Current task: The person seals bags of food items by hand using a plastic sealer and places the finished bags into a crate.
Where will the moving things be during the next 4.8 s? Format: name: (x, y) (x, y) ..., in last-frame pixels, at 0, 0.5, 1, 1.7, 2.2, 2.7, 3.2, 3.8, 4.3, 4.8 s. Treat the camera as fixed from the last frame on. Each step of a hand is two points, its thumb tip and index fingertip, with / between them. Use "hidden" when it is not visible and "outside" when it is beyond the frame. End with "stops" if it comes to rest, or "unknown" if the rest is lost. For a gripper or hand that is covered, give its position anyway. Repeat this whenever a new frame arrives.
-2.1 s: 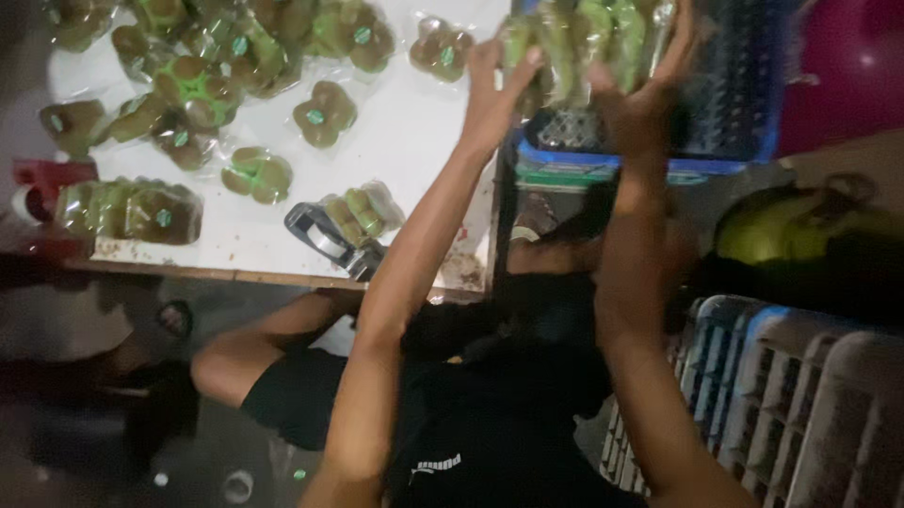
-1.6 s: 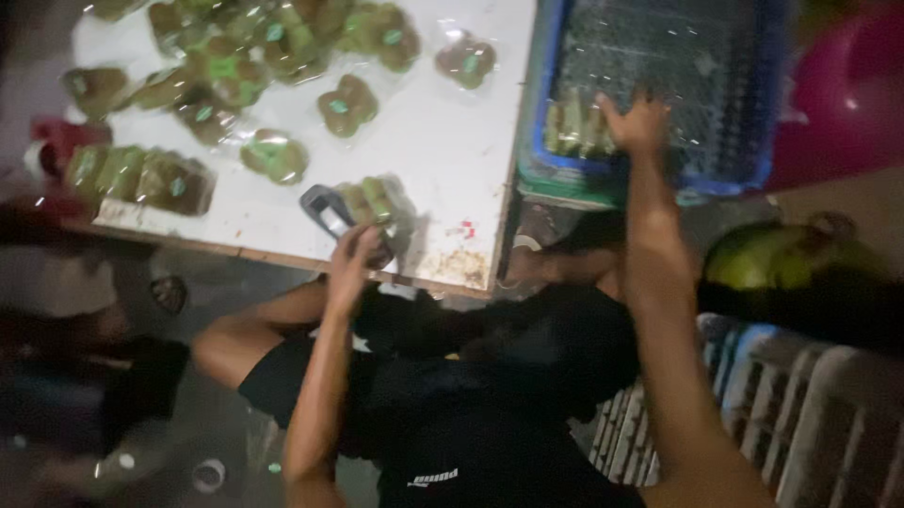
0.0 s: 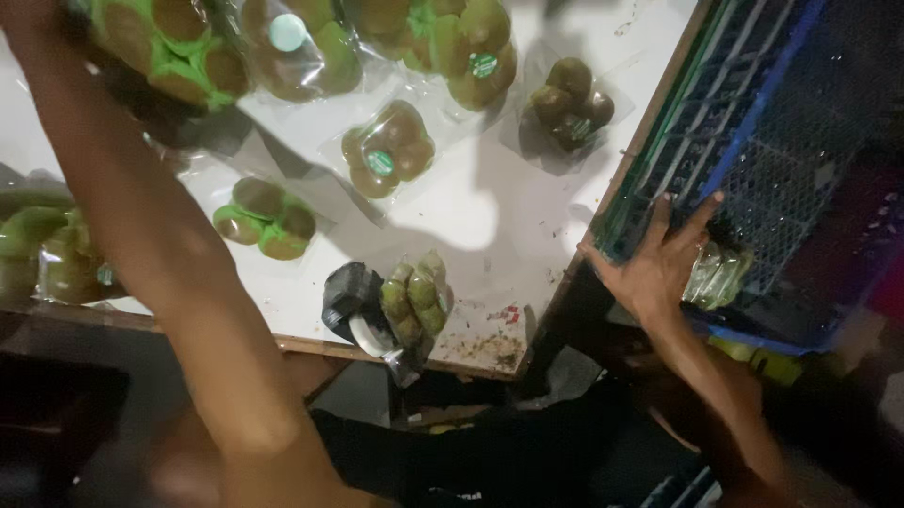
clear bag of green-brown cakes: (169, 49) (354, 106) (406, 211) (400, 500) outside outside outside outside outside outside
right hand: (589, 247)/(672, 191) (579, 260)/(668, 190) (596, 257)/(679, 199) outside/(394, 467) outside outside outside outside outside outside

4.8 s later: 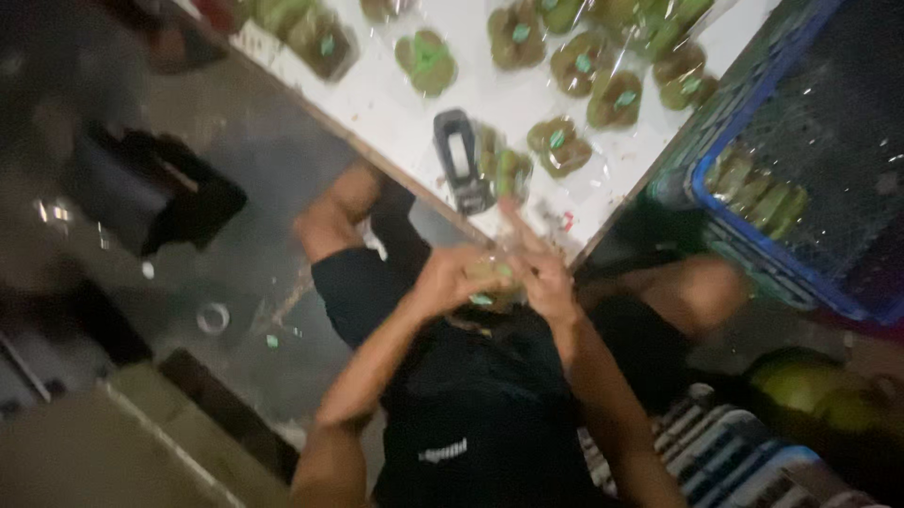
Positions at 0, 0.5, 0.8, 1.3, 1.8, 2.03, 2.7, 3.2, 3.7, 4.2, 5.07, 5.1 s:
clear bag of green-brown cakes: (490, 282) (484, 280) (481, 267) (466, 242) (456, 229) (479, 228) (622, 215) (548, 179) (543, 172) (545, 166) (547, 152) (547, 152)
clear bag of green-brown cakes: (559, 145) (559, 145) (559, 145) (559, 145) (559, 145) (559, 145) (559, 145) (559, 145) (574, 120) (501, 180) (507, 265) (504, 260)
left hand: (502, 270)/(503, 245) (482, 254)/(478, 242) (470, 241)/(465, 240) (451, 242)/(459, 229) (460, 244)/(458, 216) (487, 253)/(472, 204) (558, 184)/(558, 148) (561, 101)/(558, 86) (576, 112)/(550, 102) (476, 212)/(463, 180) (509, 269)/(515, 254) (505, 257)/(511, 242)
right hand: (513, 250)/(494, 239) (496, 256)/(495, 249) (480, 252)/(486, 258) (482, 204)/(493, 206) (506, 218)/(506, 220) (498, 241)/(498, 248) (599, 233)/(641, 210) (523, 202)/(556, 166) (508, 201)/(560, 168) (535, 195)/(555, 156) (548, 229)/(545, 220) (539, 231)/(539, 224)

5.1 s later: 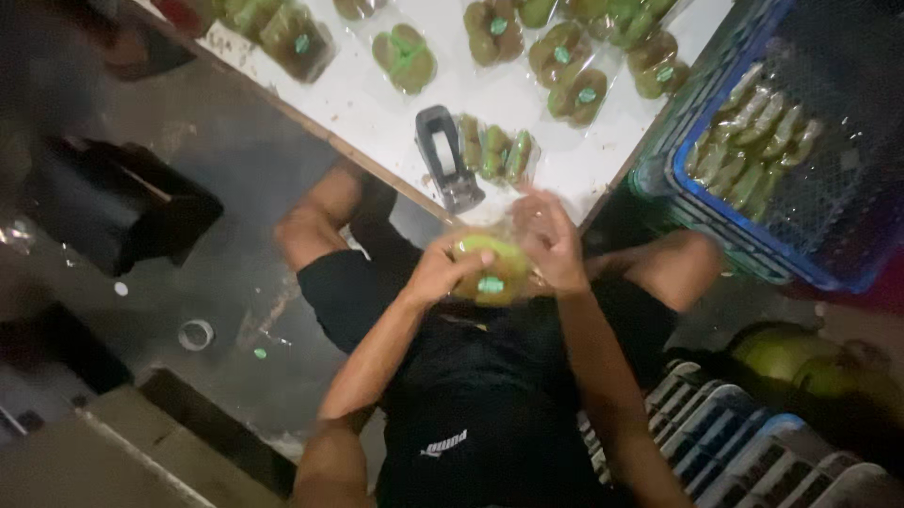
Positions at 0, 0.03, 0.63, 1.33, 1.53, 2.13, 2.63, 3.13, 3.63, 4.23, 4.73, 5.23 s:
clear bag of green-brown cakes: (490, 268) (487, 264) (506, 270) (493, 280) (483, 284) (455, 241) (451, 245) (476, 253) (544, 170) (550, 164) stops
clear bag of green-brown cakes: (578, 93) (578, 93) (578, 93) (578, 93) (578, 93) (578, 93) (578, 93) (578, 93) (578, 93) (478, 233) (472, 313) (481, 279)
left hand: (493, 273)/(498, 257) (488, 261)/(493, 245) (490, 230)/(481, 204) (492, 248)/(486, 241) (485, 250)/(484, 250) (444, 236)/(450, 224) (452, 247)/(451, 221) (461, 235)/(477, 232) (442, 228)/(459, 223) (463, 216)/(462, 199) (475, 280)/(495, 276) (460, 229)/(483, 228)
right hand: (527, 231)/(523, 222) (518, 233)/(518, 226) (513, 234)/(501, 228) (507, 256)/(504, 245) (500, 251)/(505, 252) (469, 191)/(477, 196) (489, 221)/(492, 226) (479, 269)/(487, 225) (536, 169)/(572, 154) (510, 238)/(522, 197) (495, 269)/(497, 266) (516, 226)/(531, 214)

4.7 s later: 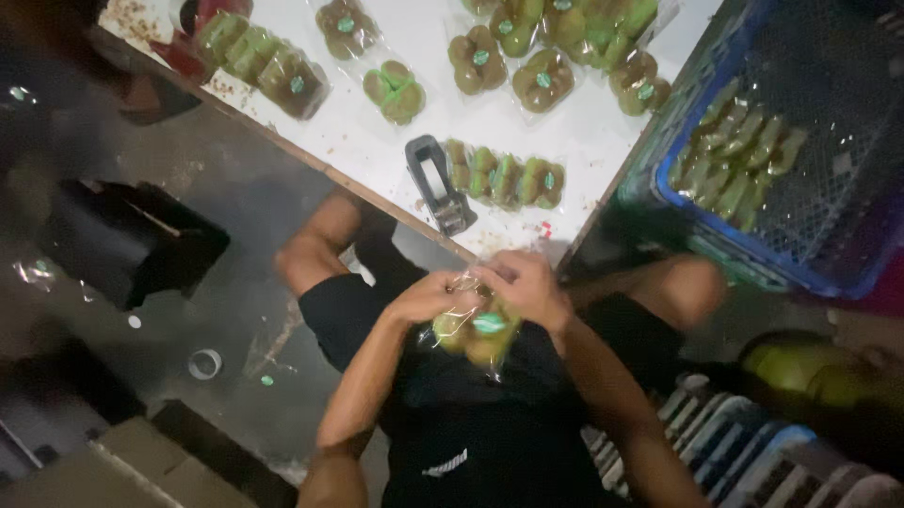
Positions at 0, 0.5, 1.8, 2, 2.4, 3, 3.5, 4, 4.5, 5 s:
clear bag of green-brown cakes: (475, 325) (480, 288) (476, 272) (464, 273) (444, 253) (453, 254) (537, 184) (571, 171) stops
clear bag of green-brown cakes: (394, 92) (394, 92) (394, 92) (394, 92) (394, 92) (394, 92) (394, 92) (395, 63) (497, 246) (493, 290)
left hand: (474, 292)/(494, 287) (458, 243)/(481, 241) (460, 251)/(457, 253) (457, 254)/(437, 240) (435, 256)/(433, 237) (466, 279)/(452, 230) (441, 213)/(450, 201) (414, 87)/(383, 88) (496, 280)/(488, 243) (491, 291)/(495, 279)
right hand: (493, 280)/(495, 277) (511, 238)/(526, 226) (474, 265)/(479, 267) (467, 280)/(476, 247) (454, 210)/(460, 215) (464, 265)/(476, 274) (551, 192)/(574, 176) (540, 198)/(575, 172) (490, 253)/(498, 220) (506, 273)/(501, 260)

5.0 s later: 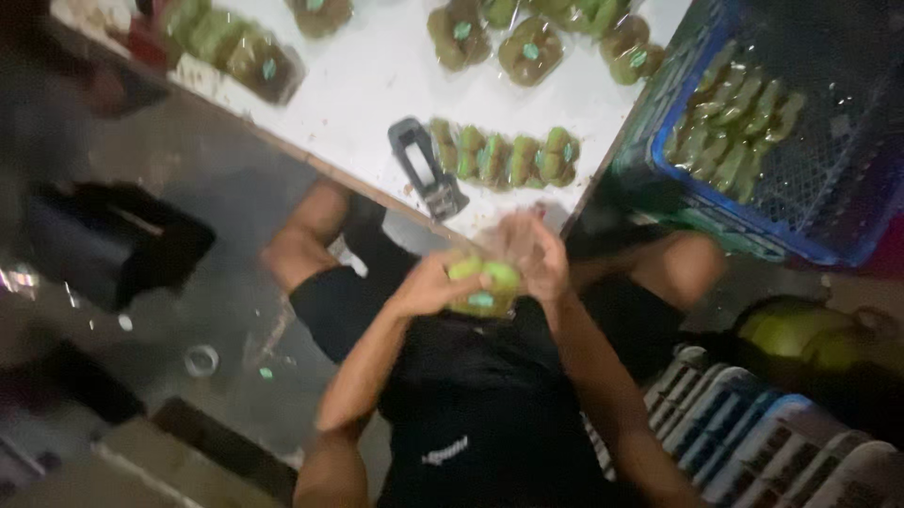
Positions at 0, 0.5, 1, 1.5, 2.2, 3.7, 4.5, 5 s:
clear bag of green-brown cakes: (494, 159) (494, 159) (494, 159) (494, 159) (494, 159) (494, 159) (526, 149) (635, 115)
clear bag of green-brown cakes: (524, 161) (524, 161) (524, 161) (524, 161) (524, 161) (524, 161) (553, 148) (684, 116)
clear bag of green-brown cakes: (558, 157) (558, 157) (558, 157) (558, 157) (558, 157) (558, 157) (578, 143) (723, 118)
clear bag of green-brown cakes: (482, 285) (464, 277) (475, 273) (478, 287) (455, 248) (593, 144) (598, 139) (735, 124)
clear bag of green-brown cakes: (469, 152) (469, 152) (469, 152) (469, 152) (469, 152) (469, 152) (506, 143) (605, 107)
left hand: (484, 282)/(488, 269) (440, 244)/(462, 240) (482, 267)/(477, 245) (470, 261)/(470, 255) (454, 256)/(437, 227) (462, 221)/(473, 214) (520, 162)/(484, 142) (583, 149)/(539, 111)
right hand: (497, 265)/(492, 250) (479, 246)/(497, 215) (490, 258)/(485, 247) (486, 260)/(487, 252) (462, 261)/(477, 236) (562, 175)/(596, 151) (559, 160)/(599, 120) (618, 165)/(712, 127)

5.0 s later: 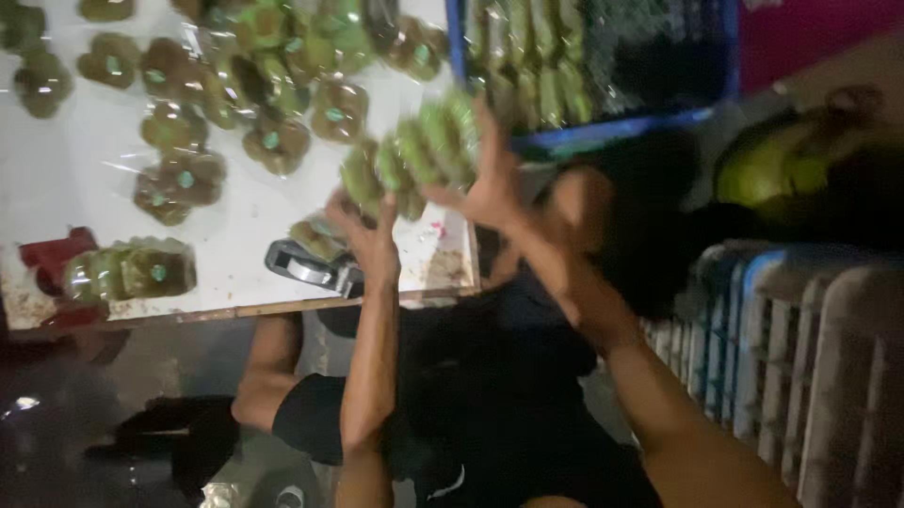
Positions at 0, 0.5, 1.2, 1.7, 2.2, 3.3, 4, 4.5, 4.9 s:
clear bag of green-brown cakes: (391, 167) (595, 104) (593, 92) hidden hidden (557, 169) stops
clear bag of green-brown cakes: (417, 152) (620, 100) hidden hidden hidden (586, 162) stops
clear bag of green-brown cakes: (442, 140) (647, 89) hidden hidden hidden (604, 161) stops
clear bag of green-brown cakes: (466, 127) (576, 100) (689, 72) (674, 104) stops
clear bag of green-brown cakes: (362, 178) (570, 105) hidden hidden hidden (532, 170) stops
clear bag of brown cakes: (162, 195) (162, 195) (162, 195) (162, 195) hidden (364, 345) (398, 375) (410, 363) (401, 353)
left hand: (398, 197)/(348, 185) (552, 137)/(514, 104) (389, 292)/(378, 274) (299, 333)/(286, 320) unknown
right hand: (434, 192)/(486, 106) (627, 77)/(675, 22) (588, 48)/(637, 10) (531, 67)/(568, 35) (458, 130)/(481, 57) (370, 361)/(359, 328) (368, 359)/(370, 335) (404, 339)/(389, 331) (393, 335)/(384, 316)

